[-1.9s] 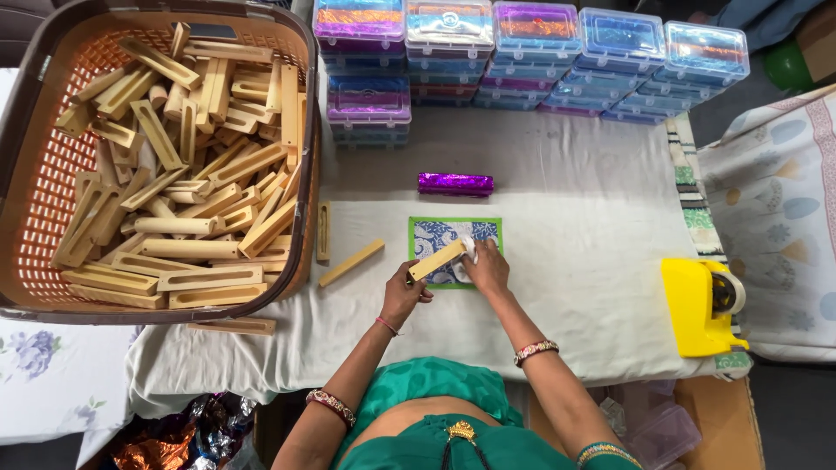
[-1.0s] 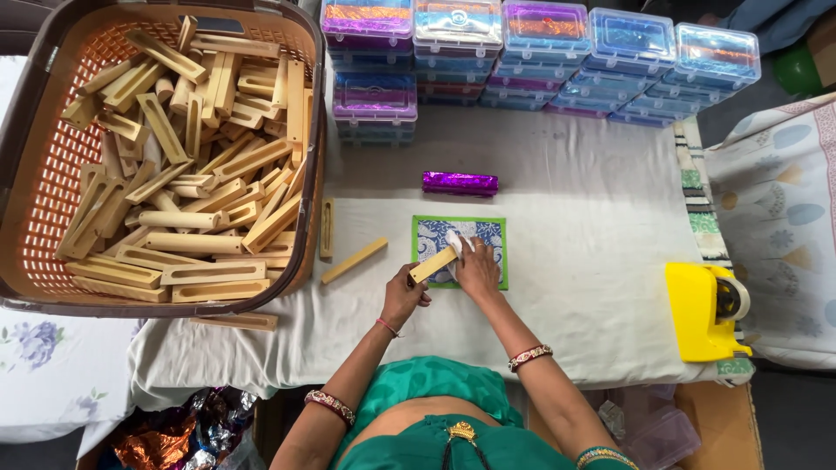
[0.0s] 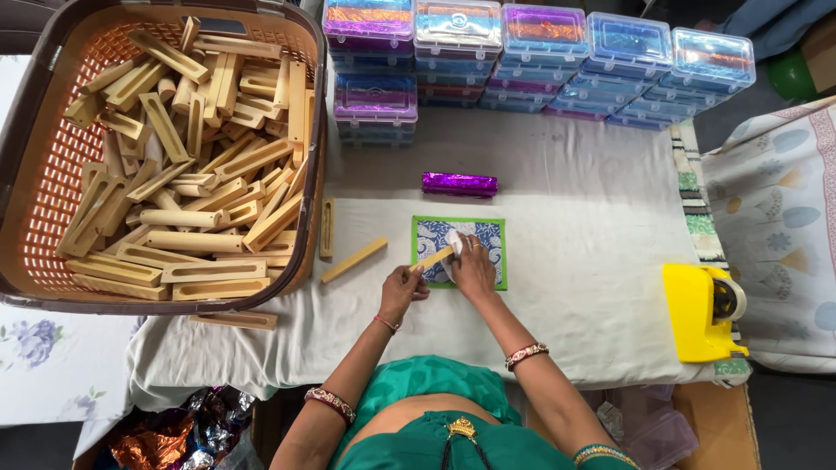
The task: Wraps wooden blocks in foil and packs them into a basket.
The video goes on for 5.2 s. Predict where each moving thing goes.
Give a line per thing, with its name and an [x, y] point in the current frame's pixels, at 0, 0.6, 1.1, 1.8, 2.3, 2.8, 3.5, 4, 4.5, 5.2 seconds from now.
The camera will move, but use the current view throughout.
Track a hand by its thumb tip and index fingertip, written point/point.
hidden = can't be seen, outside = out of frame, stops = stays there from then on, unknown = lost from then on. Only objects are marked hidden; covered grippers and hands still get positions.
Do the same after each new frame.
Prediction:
slotted wooden block: [434, 258] [441, 253] [443, 254] [434, 256] [433, 259] [432, 260] [430, 259] [432, 261] [436, 255] [451, 263]
white wiping cloth: [455, 243] [452, 248] [455, 244] [448, 266] [445, 256] [442, 266] [430, 257] [429, 264] [460, 235] [444, 262]
left hand: [420, 267]/[421, 273] [447, 260]/[442, 259] [449, 261]/[440, 258] [429, 270]/[417, 241] [426, 276]/[422, 260] [426, 275]/[420, 261] [420, 278]/[411, 265] [423, 281]/[413, 268] [415, 269]/[419, 272] [419, 261]/[434, 267]
right hand: [453, 260]/[460, 235] [464, 270]/[453, 238] [457, 270]/[445, 248] [458, 268]/[453, 248] [441, 263]/[437, 257] [439, 267]/[435, 260] [440, 270]/[428, 252] [436, 279]/[430, 260] [462, 246]/[462, 224] [454, 278]/[447, 254]

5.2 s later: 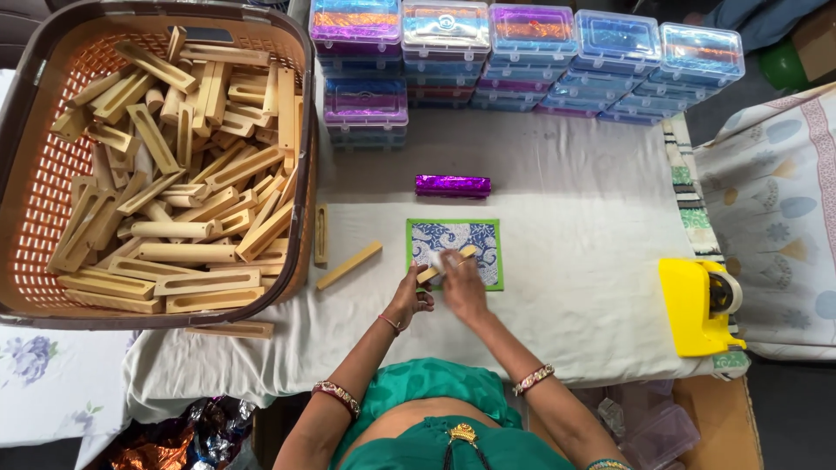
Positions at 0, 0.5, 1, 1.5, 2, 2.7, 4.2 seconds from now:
slotted wooden block: [445, 264] [440, 262] [444, 255] [435, 263] [427, 257] [426, 264] [449, 244]
white wiping cloth: [438, 262] [464, 244] [424, 279] [455, 250] [425, 271] [431, 259] [560, 270]
left hand: [413, 262]/[429, 267] [422, 273]/[424, 275] [406, 260]/[423, 276] [417, 276]/[427, 274] [405, 266]/[420, 286] [405, 270]/[419, 289] [356, 278]/[355, 268]
right hand: [448, 278]/[441, 255] [470, 255]/[472, 235] [435, 293]/[420, 273] [464, 263]/[461, 236] [446, 287]/[425, 265] [445, 267]/[430, 251] [552, 290]/[569, 268]

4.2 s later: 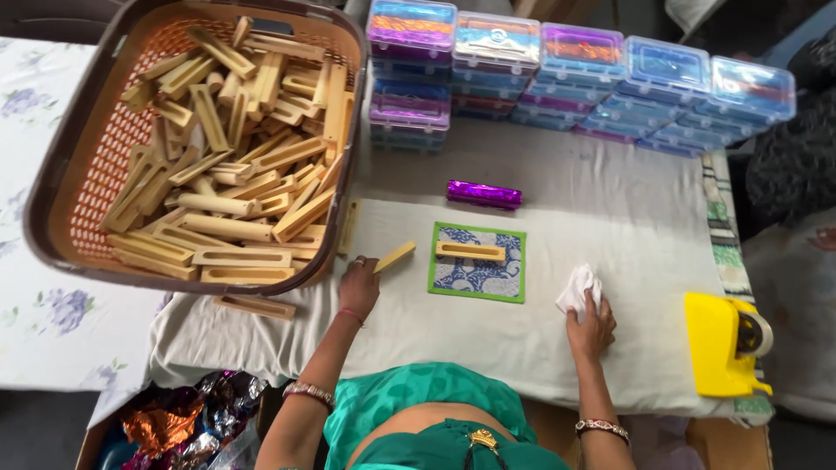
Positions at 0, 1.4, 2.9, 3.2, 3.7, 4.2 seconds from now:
slotted wooden block: [388, 260] [460, 250] [458, 251] [459, 250] [474, 249] [482, 257]
white wiping cloth: [579, 290] [596, 310] stops
left hand: [377, 275]/[376, 265] [392, 300]/[403, 302] [391, 300]/[402, 302] [389, 301]/[400, 302] [391, 297]/[401, 298] [395, 295]/[406, 293]
right hand: [568, 310]/[588, 290] [472, 262]/[472, 241] [468, 262]/[463, 239] [469, 261]/[464, 240] [482, 265]/[480, 236] [519, 288]/[531, 261]

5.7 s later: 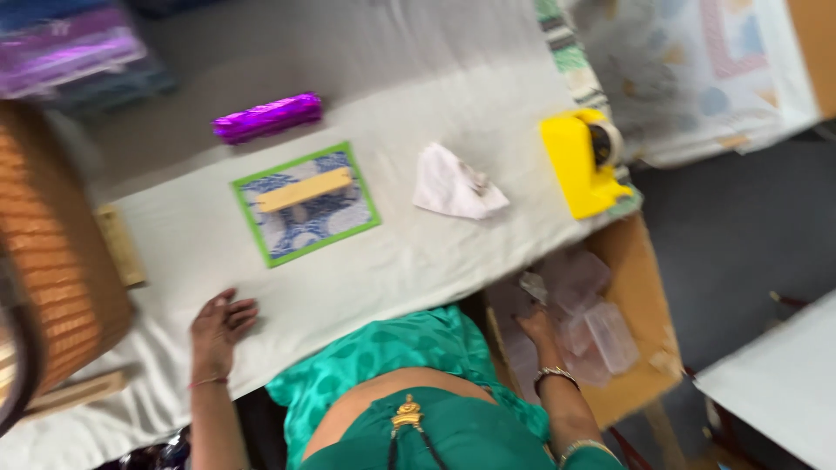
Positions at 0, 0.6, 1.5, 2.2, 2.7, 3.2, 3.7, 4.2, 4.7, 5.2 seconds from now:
magenta foil piece: hidden hidden hidden hidden hidden hidden hidden outside [138, 443] outside
left hand: [221, 299]/[233, 292] [233, 300]/[245, 294] outside outside outside outside outside outside [160, 431]/outside outside
right hand: [512, 315]/[534, 298] [513, 207]/[516, 207] [380, 216]/[383, 191] [376, 220]/[379, 199] [380, 217]/[383, 198] [253, 280]/[239, 265] outside/[78, 453] [153, 384]/[128, 395] [120, 392]/[106, 393] [46, 419]/[20, 419]

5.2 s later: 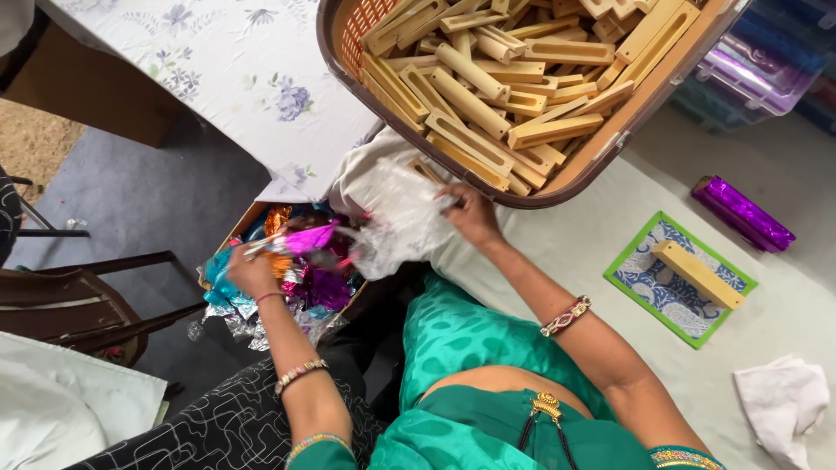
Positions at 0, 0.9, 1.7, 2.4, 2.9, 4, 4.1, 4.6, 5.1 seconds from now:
clear crumpled plastic wrap: [398, 219] [427, 252] [432, 249] [386, 251] [322, 236] stops
purple foil sheet: hidden hidden hidden hidden hidden [299, 225] [316, 234] [471, 235] [505, 267]
copper and silver foil sheet: hidden [398, 189] [417, 171] [358, 178] [306, 280] [335, 212] [369, 210] [521, 248] [562, 260]
silver foil sheet: hidden [380, 247] [358, 234] [259, 240] [197, 329] [278, 333] stops
blue and orange crumpled foil: hidden [416, 207] [436, 204] [346, 240] [325, 282] hidden hidden [325, 311] [325, 311]
light blue foil scrap: hidden [304, 203] [359, 125] [359, 125] hidden hidden hidden hidden hidden
left hand: [257, 250]/[254, 242] [343, 213]/[352, 195] [321, 226]/[326, 232] [211, 280]/[221, 271] [137, 312]/[140, 304] [275, 240]/[279, 224] [308, 226]/[309, 204] [512, 299]/[515, 274] [490, 267]/[485, 243]
right hand: [439, 212]/[435, 198] [445, 216]/[445, 195] [468, 211]/[467, 202] [396, 222]/[392, 207] [345, 253]/[337, 245] [340, 245]/[342, 247] [368, 212]/[354, 220] [532, 249]/[521, 239] [582, 256]/[558, 245]

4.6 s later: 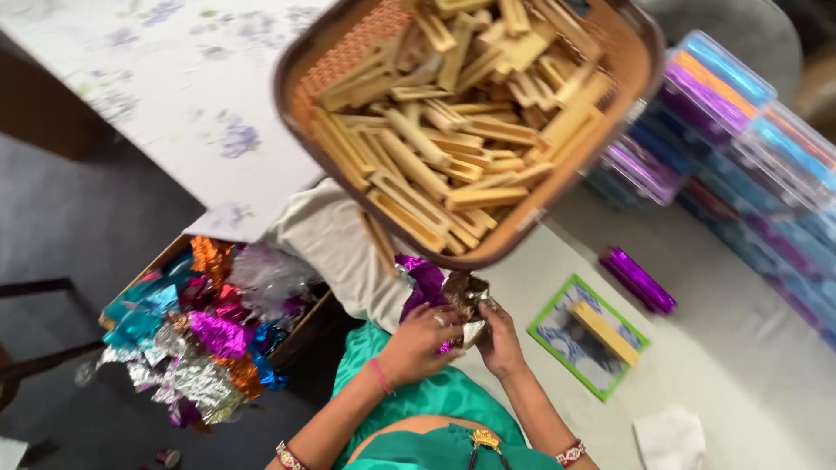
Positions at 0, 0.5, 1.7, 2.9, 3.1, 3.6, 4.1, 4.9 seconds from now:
purple foil sheet: [425, 290] [453, 321] [182, 357] [204, 342] [248, 313] [450, 323] [531, 358] [532, 338]
copper and silver foil sheet: [466, 300] [502, 313] [337, 281] [294, 283] [274, 275] stops
left hand: [460, 356]/[465, 332] [439, 320]/[435, 295] [154, 377]/[148, 372] [175, 353]/[180, 341] [209, 319]/[216, 308] [436, 317]/[443, 318] [512, 316]/[518, 323] [503, 302]/[507, 306]
right hand: [479, 306]/[470, 295] [523, 315]/[502, 303] [346, 288]/[341, 283] [296, 304]/[294, 301] [293, 290]/[282, 286] [475, 298]/[470, 289] [600, 373]/[586, 366] [577, 394]/[592, 385]

